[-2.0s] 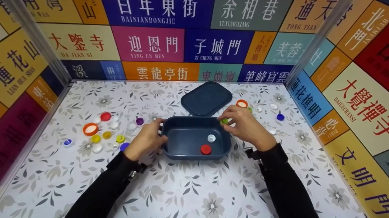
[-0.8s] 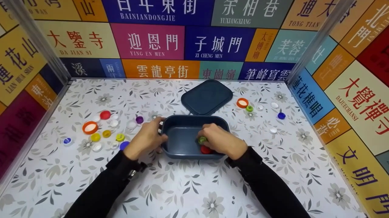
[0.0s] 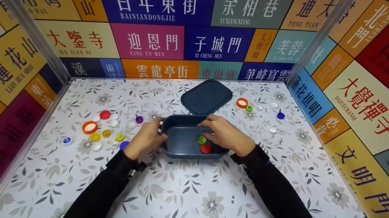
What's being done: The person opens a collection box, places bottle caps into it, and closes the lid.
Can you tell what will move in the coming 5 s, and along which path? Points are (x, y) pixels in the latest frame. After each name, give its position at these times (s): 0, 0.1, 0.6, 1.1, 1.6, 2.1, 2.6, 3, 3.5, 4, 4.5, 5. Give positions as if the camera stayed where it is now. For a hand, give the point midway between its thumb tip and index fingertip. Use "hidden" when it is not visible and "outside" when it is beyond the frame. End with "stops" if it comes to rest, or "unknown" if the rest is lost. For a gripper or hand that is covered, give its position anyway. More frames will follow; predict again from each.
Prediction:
large orange cap with white liner: (242, 103) (242, 103) (242, 103) (242, 103) (242, 103) (242, 103) (240, 103) (240, 104) (235, 104) (223, 103) (207, 113) (196, 127)
right hand: (205, 128) (206, 126) (220, 111) (237, 100) (238, 98) (238, 100) (239, 101) (239, 103) (235, 101) (222, 102) (206, 111) (196, 127)

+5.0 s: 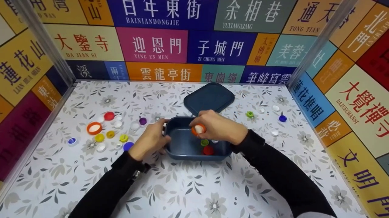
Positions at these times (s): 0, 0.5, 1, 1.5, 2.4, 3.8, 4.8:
large orange cap with white liner: (199, 129) (193, 144) stops
right hand: (199, 129) (197, 143) (196, 144) (196, 137) (213, 110) (246, 112) (248, 114)

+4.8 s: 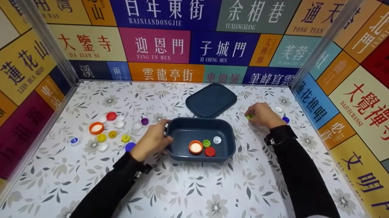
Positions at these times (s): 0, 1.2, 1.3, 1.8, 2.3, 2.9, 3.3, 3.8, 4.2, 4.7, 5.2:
green bottle cap: (250, 116) (237, 113) (234, 114) (221, 133) (218, 144) (219, 147) stops
right hand: (251, 115) (239, 111) (236, 113) (224, 132) (221, 144) (221, 145) (219, 140) (218, 134) (229, 119) (257, 109) (277, 110)

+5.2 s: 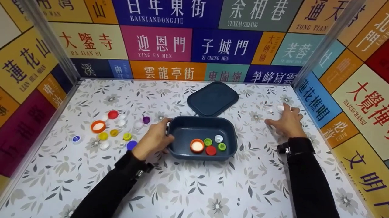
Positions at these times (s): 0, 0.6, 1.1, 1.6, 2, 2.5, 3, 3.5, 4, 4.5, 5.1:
dark blue bottle cap: hidden hidden hidden (275, 114) (258, 112) (236, 117) (217, 129) (215, 141) stops
right hand: (279, 109) (283, 117) (283, 117) (274, 112) (259, 110) (236, 115) (217, 128) (216, 139) (217, 136) (220, 129) (232, 115)

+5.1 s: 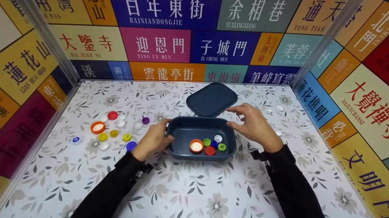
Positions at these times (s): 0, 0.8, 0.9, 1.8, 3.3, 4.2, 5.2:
white bottle cap: (269, 111) hidden hidden (264, 110) (224, 114) (210, 133) (209, 135)
right hand: (231, 115) (260, 104) (262, 105) (261, 111) (225, 114) (213, 133) (215, 126)

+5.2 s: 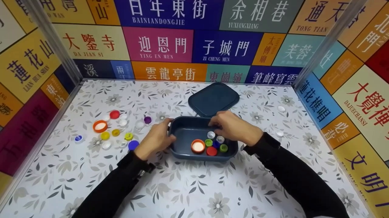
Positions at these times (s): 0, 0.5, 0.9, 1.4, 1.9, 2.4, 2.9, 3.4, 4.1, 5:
white bottle cap: (281, 109) (281, 109) (281, 109) (276, 109) (272, 109) (269, 110) (260, 110) (238, 106) (213, 121) (202, 135)
right hand: (216, 126) (219, 115) (230, 103) (257, 100) (269, 103) (268, 108) (259, 107) (237, 104) (211, 120) (206, 132)

